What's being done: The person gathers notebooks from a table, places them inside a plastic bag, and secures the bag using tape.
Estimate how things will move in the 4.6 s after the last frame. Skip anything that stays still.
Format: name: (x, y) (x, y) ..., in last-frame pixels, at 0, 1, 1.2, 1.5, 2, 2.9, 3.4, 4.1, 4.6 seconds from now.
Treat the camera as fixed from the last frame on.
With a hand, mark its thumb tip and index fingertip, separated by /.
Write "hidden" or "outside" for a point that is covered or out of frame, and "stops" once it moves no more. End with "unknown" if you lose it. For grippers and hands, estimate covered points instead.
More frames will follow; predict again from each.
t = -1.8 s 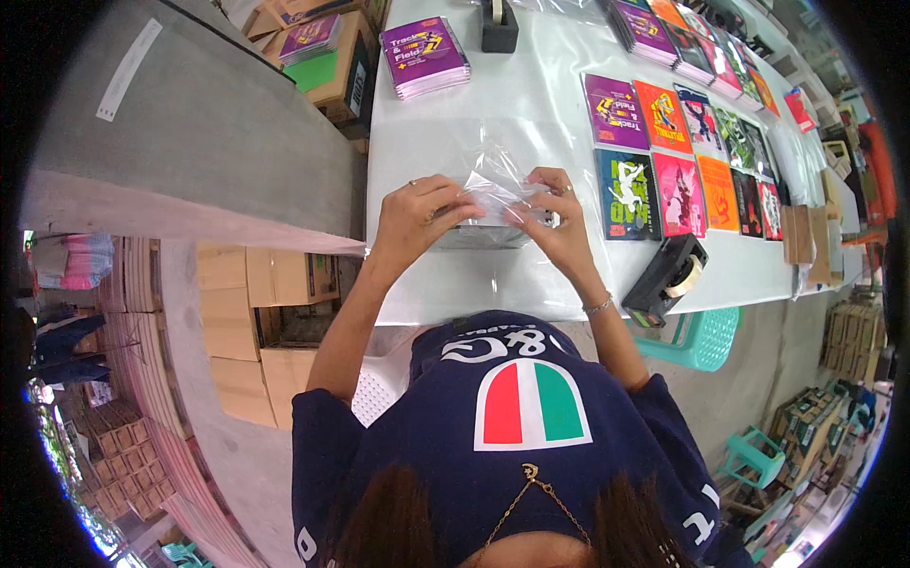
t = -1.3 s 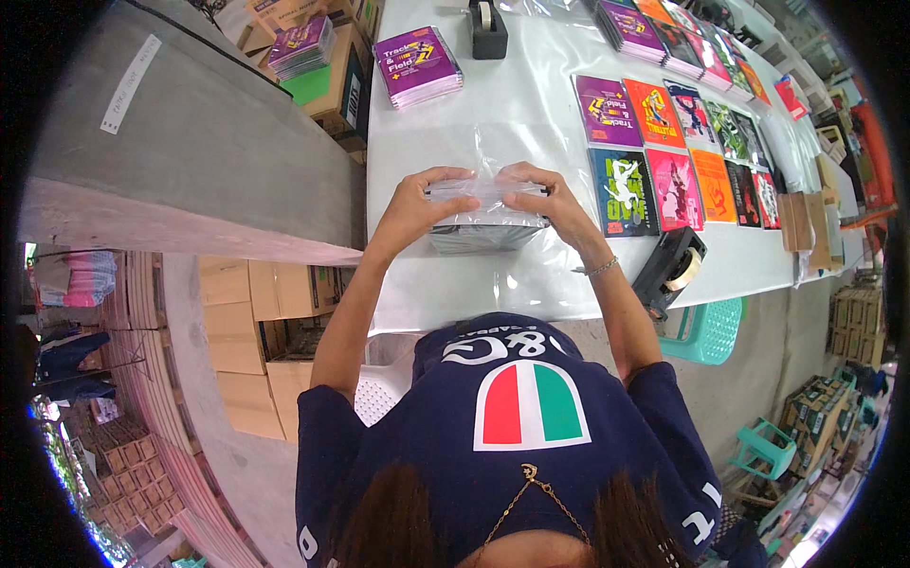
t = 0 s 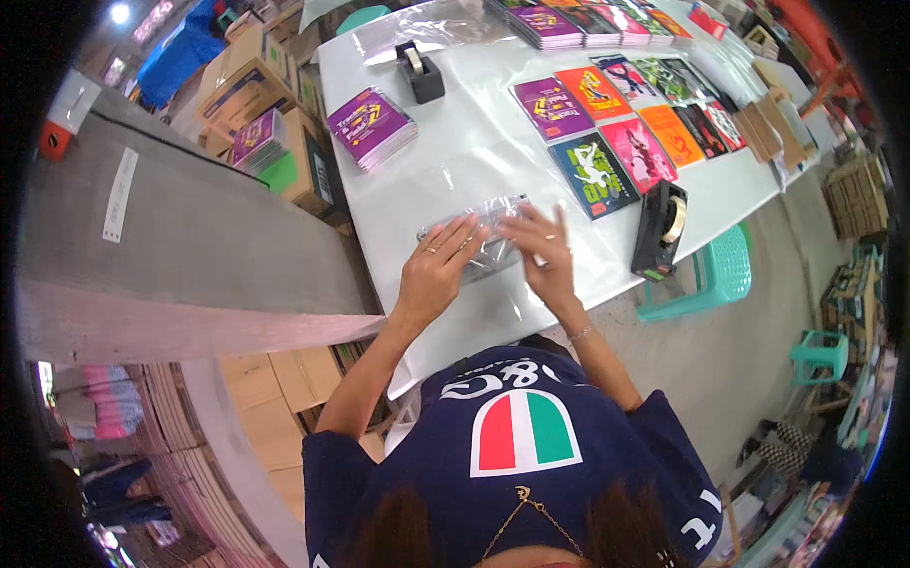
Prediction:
plastic-wrapped bundle of notebooks with purple cover: (476, 239) (488, 242) (481, 244) (483, 235) (478, 235) (480, 234) (488, 254) (410, 159) (365, 111)
piece of clear tape: hidden (664, 286) (625, 282) (515, 253) (497, 264) (495, 255) hidden hidden hidden
left hand: (459, 254)/(482, 227) (462, 249)/(486, 225) (457, 249)/(482, 225) (460, 251)/(486, 226) (462, 256)/(501, 236) (471, 256)/(492, 230) (398, 259)/(427, 240) (389, 203)/(374, 199) (339, 141)/(339, 141)
right hand: (529, 241)/(515, 225) (662, 288)/(656, 293) (621, 283)/(617, 289) (512, 253)/(516, 267) (497, 267)/(505, 277) (493, 255)/(507, 263) (546, 215)/(525, 227) (462, 156)/(457, 141) (393, 103)/(396, 104)

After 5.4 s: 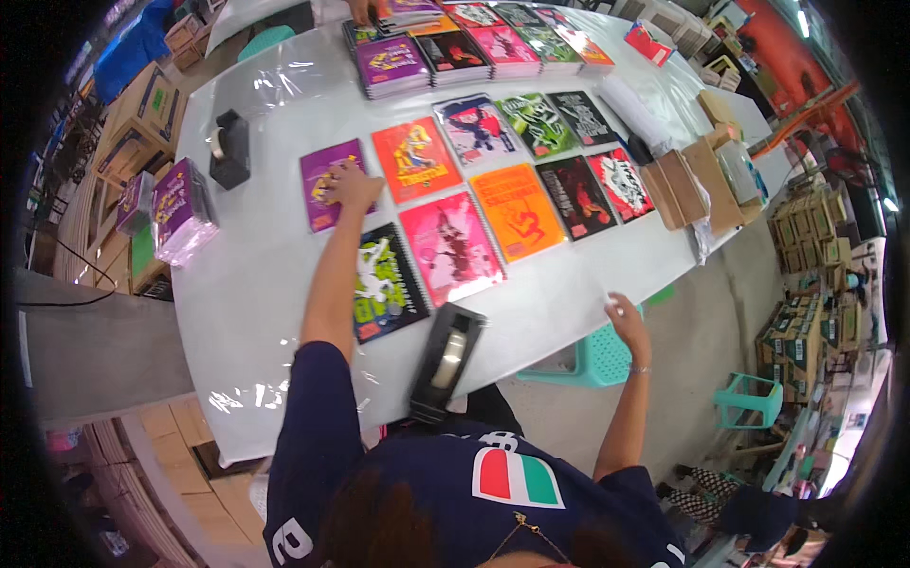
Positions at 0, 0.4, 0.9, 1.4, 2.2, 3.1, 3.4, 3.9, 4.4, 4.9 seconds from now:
purple Track & Field notebook: (336, 185) (436, 176) (514, 242) stops
red-orange volleyball notebook: (415, 158) (415, 158) (389, 168) (401, 146) (579, 253) (560, 238) stops
navy and white sports notebook: (476, 132) (476, 132) (476, 132) (469, 127) (552, 220) stops
green soccer notebook: (537, 124) (537, 124) (537, 124) (537, 124) (537, 124) (555, 108) (553, 252) (517, 309) stops
black jiu-jitsu notebook: (583, 118) (583, 118) (583, 118) (583, 118) (583, 118) (604, 216) hidden hidden hidden hidden
red and white baseball notebook: (621, 185) (621, 185) (621, 185) (621, 185) (621, 185) (621, 185) (614, 172) (626, 183) (560, 290) (560, 290)
black basketball notebook: (576, 196) (576, 196) (576, 196) (576, 196) (576, 196) (576, 196) (576, 196) (556, 198) (604, 135) (574, 290)
orange gymnastics notebook: (518, 210) (518, 210) (518, 210) (518, 210) (518, 210) (518, 210) (518, 210) (518, 210) (507, 205) (498, 200)
pink tennis notebook: (451, 247) (451, 247) (451, 247) (451, 247) (451, 247) (451, 247) (451, 247) (451, 247) (451, 247) (426, 247)
left hand: (375, 183)/(340, 162) (403, 184)/(393, 162) (437, 170)/(410, 148) (411, 144)/(389, 135) (543, 290)/(559, 277) (544, 92)/(538, 84) (531, 218)/(504, 208) (572, 198)/(584, 184) (566, 128)/(535, 111) (462, 230)/(429, 217)
right hand: (600, 306)/(605, 294) (633, 325)/(636, 314) (511, 147)/(509, 136) (470, 94)/(474, 76) (587, 181)/(583, 168) (624, 226)/(620, 210) (618, 197)/(625, 180) (630, 194)/(637, 176) (598, 242)/(597, 224) (506, 187)/(511, 164)

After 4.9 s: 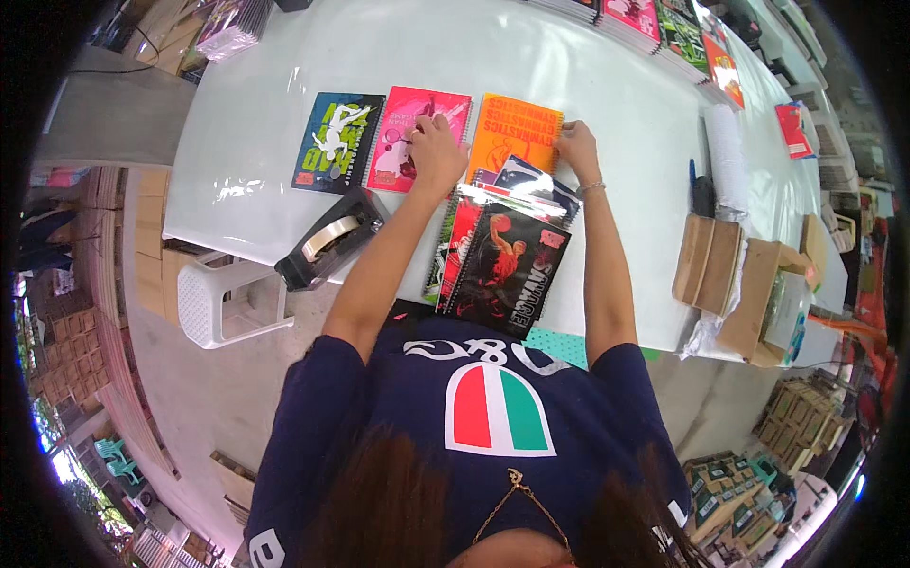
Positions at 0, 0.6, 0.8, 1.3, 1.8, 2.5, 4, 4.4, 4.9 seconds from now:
purple Track & Field notebook: (479, 181) (479, 181) (479, 181) (479, 181) (479, 181) (479, 181) (156, 253) (128, 217) (144, 158)
red-orange volleyball notebook: (522, 209) (522, 209) (522, 209) (522, 209) hidden hidden (240, 230) (171, 202) hidden
navy and white sports notebook: (540, 186) (540, 186) (540, 186) (540, 186) (540, 186) (540, 186) (218, 213) (160, 185) (170, 141)
green soccer notebook: (442, 250) (442, 250) (442, 250) (442, 250) (442, 250) (442, 250) (247, 275) (191, 232) hidden
red and white baseball notebook: (459, 248) (459, 248) (459, 248) (459, 248) (459, 248) hidden (231, 286) (170, 238) hidden
orange gymnastics notebook: (515, 141) (640, 129) (599, 245) (558, 276) (540, 287) (540, 287) (251, 260) hidden hidden
pink tennis notebook: (417, 141) (398, 109) (496, 88) (527, 262) (510, 248) (510, 248) (262, 309) (189, 282) hidden
dark blue notebook with green lettering: (338, 142) (338, 142) (338, 142) (340, 139) (397, 106) (512, 254) (267, 324) (201, 263) (190, 181)
left hand: (463, 147)/(440, 116) (398, 96)/(390, 58) (449, 134)/(451, 73) (374, 141)/(343, 116) (376, 81)/(381, 58) (471, 209)/(443, 186) (214, 349)/(216, 261) (168, 278)/(174, 225) (172, 196)/(170, 169)
right hand: (543, 139)/(569, 124) (647, 136)/(676, 121) (656, 234)/(663, 214) (543, 276)/(580, 257) (566, 273)/(578, 260) (561, 260)/(558, 250) (310, 355)/(340, 302) (219, 286)/(243, 247) (196, 192)/(212, 143)

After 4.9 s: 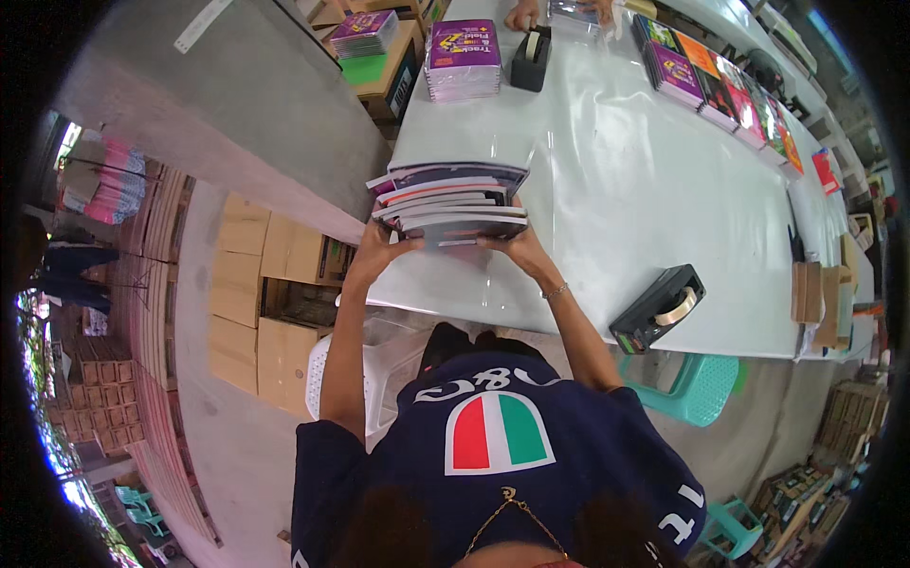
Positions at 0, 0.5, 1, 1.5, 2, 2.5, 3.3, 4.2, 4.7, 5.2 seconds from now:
dark blue notebook with green lettering: (458, 231) (450, 247) (455, 243) (451, 237) (455, 240) (466, 240) (471, 242) (486, 205) stops
left hand: (421, 246)/(407, 209) (425, 255)/(412, 210) (430, 251)/(419, 207) (433, 250)/(415, 200) (443, 251)/(412, 203) (439, 247)/(415, 204) (436, 248)/(418, 204) (462, 206)/(462, 206) (463, 200)/(451, 195) (420, 195)/(396, 194)
right hand: (477, 247)/(490, 192) (590, 242)/(579, 226) (522, 257)/(523, 210) (506, 257)/(526, 188) (486, 247)/(495, 195) (499, 253)/(520, 209) (505, 255)/(511, 224) (521, 216)/(518, 215) (517, 209)/(518, 205) (576, 211)/(600, 206)

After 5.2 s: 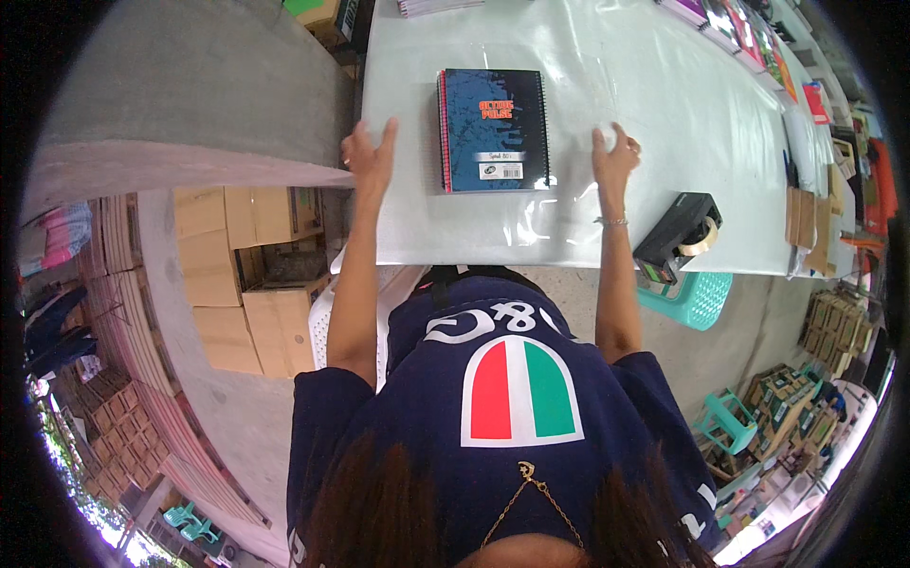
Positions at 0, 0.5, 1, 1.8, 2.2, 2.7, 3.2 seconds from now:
clear plastic wrapping sheet: (493, 145) (492, 142) (494, 131) (494, 120) stops
left hand: (405, 126)/(372, 127) (376, 126)/(376, 133) (413, 103)/(412, 107) (495, 113)/(488, 119) (466, 140)/(473, 105) (499, 165)/(498, 97) (498, 167)/(500, 98)
right hand: (588, 131)/(612, 125) (588, 128)/(600, 124) (571, 106)/(570, 112) (509, 114)/(508, 120) (509, 112)/(509, 119) (510, 113)/(510, 120) (510, 115)/(501, 118)

